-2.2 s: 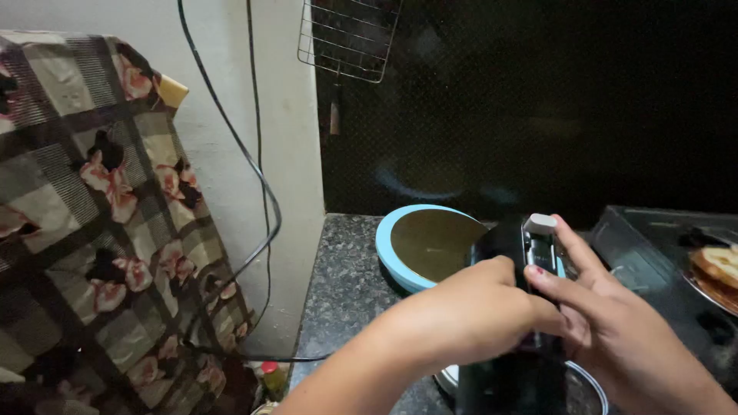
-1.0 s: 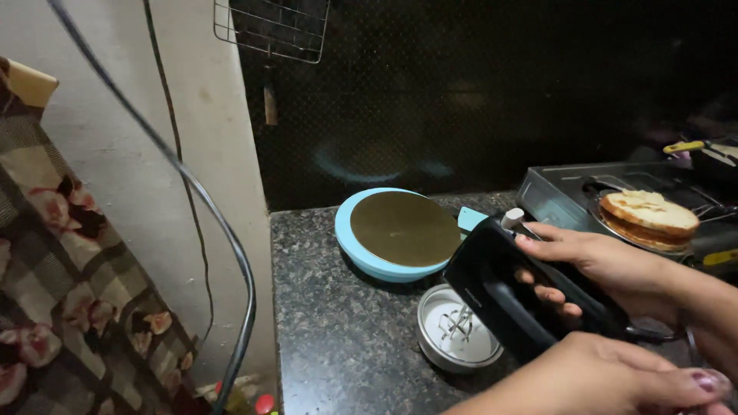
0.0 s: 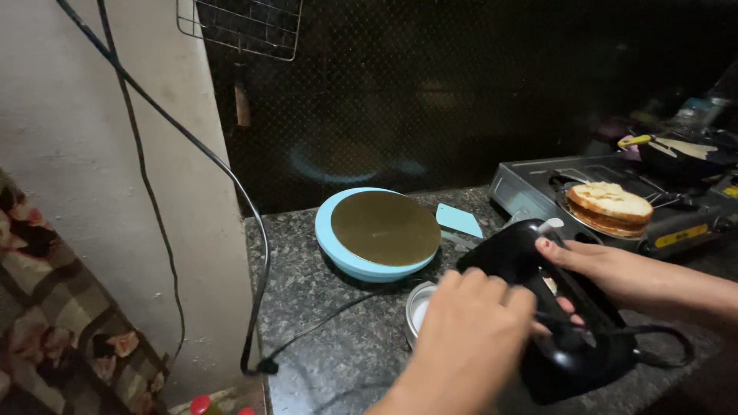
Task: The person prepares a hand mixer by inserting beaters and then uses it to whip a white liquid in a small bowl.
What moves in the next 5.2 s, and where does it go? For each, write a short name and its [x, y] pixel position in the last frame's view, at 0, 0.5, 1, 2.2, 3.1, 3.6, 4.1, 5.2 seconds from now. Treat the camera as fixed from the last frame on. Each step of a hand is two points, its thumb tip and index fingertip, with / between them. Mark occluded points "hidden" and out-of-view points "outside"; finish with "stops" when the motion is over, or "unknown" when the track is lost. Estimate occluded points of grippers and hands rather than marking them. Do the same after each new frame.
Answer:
black Philips electric hand mixer: [551, 305] [557, 299] [547, 299] [537, 271] [525, 259] [524, 258] [530, 255] [513, 258]
left hand: [541, 325]/[516, 317] [487, 361]/[473, 351] [461, 301]/[445, 269] [496, 238]/[483, 200] [529, 236]/[497, 200] [531, 231]/[490, 205] [521, 225]/[485, 205] [401, 286]/[389, 308]
right hand: [536, 240]/[549, 284] [536, 231]/[550, 255] [517, 232]/[513, 246] [522, 233]/[513, 245] [504, 214]/[492, 188] [526, 260]/[512, 204] [504, 236]/[509, 236] [490, 197]/[514, 237]

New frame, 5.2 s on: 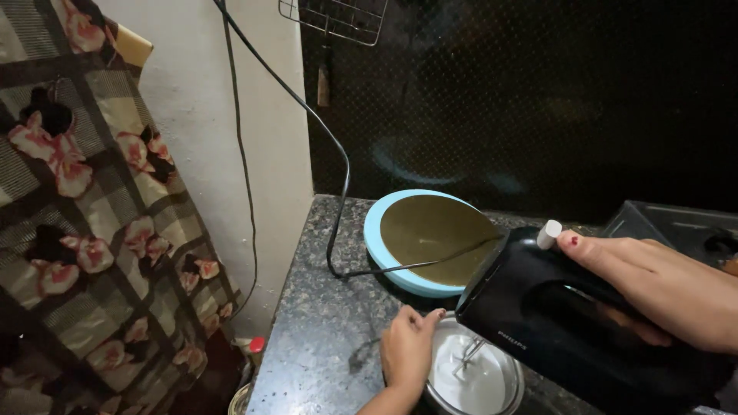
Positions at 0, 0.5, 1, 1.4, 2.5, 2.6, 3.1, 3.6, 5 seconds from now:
black Philips electric hand mixer: [582, 329] [589, 333] [591, 329] [595, 327] [569, 318] [565, 319] [579, 335] [594, 338] [562, 327]
left hand: [438, 312]/[420, 332] [431, 303]/[423, 328] [432, 301]/[430, 317] [387, 325]/[381, 329] [383, 332]/[375, 338] [382, 332]/[374, 339] [380, 330]/[374, 324] [378, 331]/[370, 336] [377, 330]/[369, 333]
right hand: [568, 242]/[594, 303] [559, 265]/[577, 297] [555, 259]/[581, 293] [563, 258]/[584, 290] [533, 252]/[558, 285] [532, 254]/[569, 289] [556, 270]/[587, 314] [574, 273]/[595, 310] [541, 255]/[564, 295]

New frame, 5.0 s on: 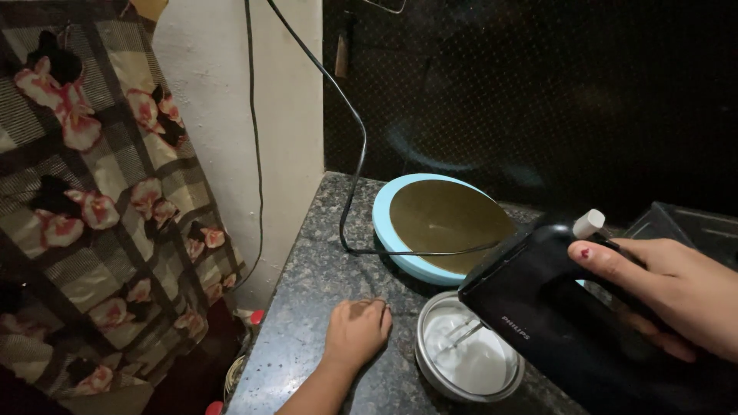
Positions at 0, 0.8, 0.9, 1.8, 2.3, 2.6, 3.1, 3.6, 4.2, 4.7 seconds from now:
black Philips electric hand mixer: [588, 323] [619, 333] [621, 332] [594, 321] [612, 327] [626, 333] [605, 321] [597, 316] [616, 325] [613, 322]
right hand: [575, 246]/[593, 291] [622, 269]/[626, 302] [622, 269]/[629, 302] [587, 247]/[604, 292] [612, 261]/[617, 299] [640, 276]/[640, 311] [601, 258]/[617, 296] [595, 246]/[605, 286] [630, 264]/[636, 304] [618, 258]/[634, 302]

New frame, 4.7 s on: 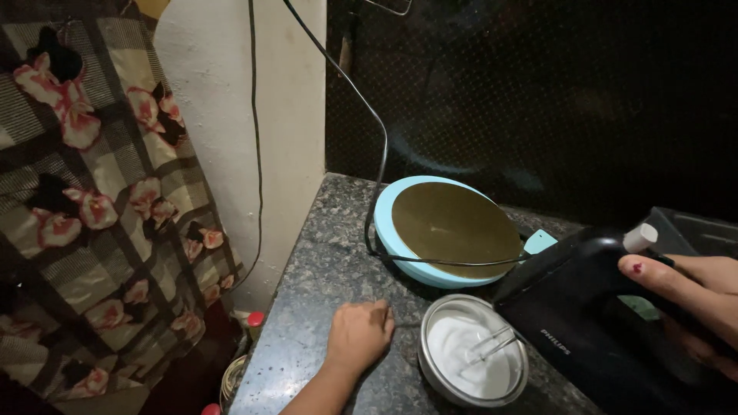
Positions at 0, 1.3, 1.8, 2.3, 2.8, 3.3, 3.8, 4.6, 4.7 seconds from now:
black Philips electric hand mixer: [616, 326] [625, 337] [623, 336] [614, 333] [608, 338] [612, 329] [631, 331] [604, 323] [597, 321]
right hand: [621, 263]/[636, 307] [628, 271]/[626, 303] [597, 261]/[624, 304] [586, 254]/[615, 303] [576, 253]/[608, 303] [575, 247]/[601, 288] [589, 250]/[607, 287] [573, 245]/[593, 282] [570, 246]/[597, 293]

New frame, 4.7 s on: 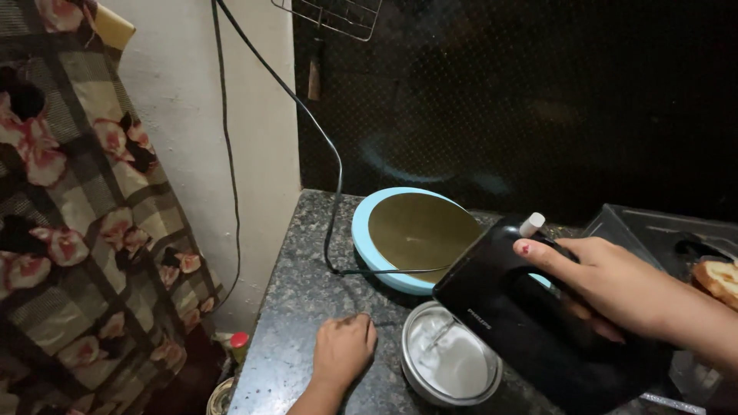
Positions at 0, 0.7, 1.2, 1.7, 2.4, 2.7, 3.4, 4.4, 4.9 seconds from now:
black Philips electric hand mixer: [553, 314] [574, 321] [586, 322] [560, 311] [578, 322] [588, 326] [565, 316] [566, 322] [586, 327]
right hand: [525, 248]/[553, 288] [550, 258]/[576, 297] [562, 257]/[593, 298] [534, 247]/[545, 267] [560, 261]/[595, 308] [566, 259]/[600, 304] [538, 250]/[568, 291] [543, 250]/[576, 299] [567, 251]/[597, 301]

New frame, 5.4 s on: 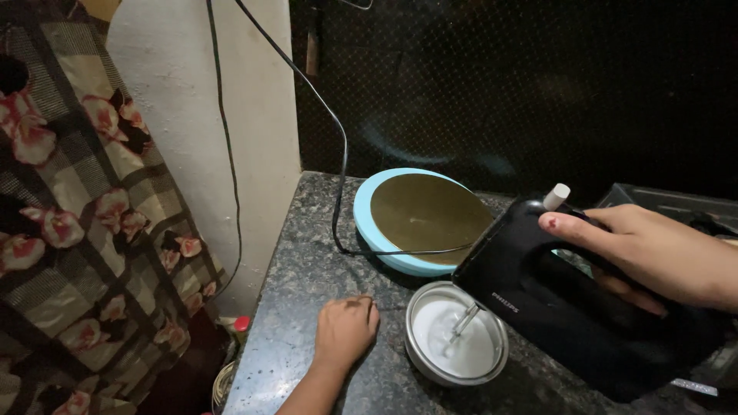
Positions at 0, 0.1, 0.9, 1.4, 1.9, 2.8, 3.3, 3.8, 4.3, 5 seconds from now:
black Philips electric hand mixer: [577, 294] [574, 292] [565, 296] [594, 304] [590, 301] [583, 299] [595, 300] [579, 294] [558, 288] [579, 299]
right hand: [549, 222]/[573, 262] [544, 222]/[588, 268] [534, 226]/[552, 260] [569, 230]/[605, 274] [566, 230]/[602, 271] [561, 231]/[594, 273] [570, 226]/[603, 271] [557, 223]/[593, 264] [533, 218]/[585, 269] [550, 225]/[580, 272]

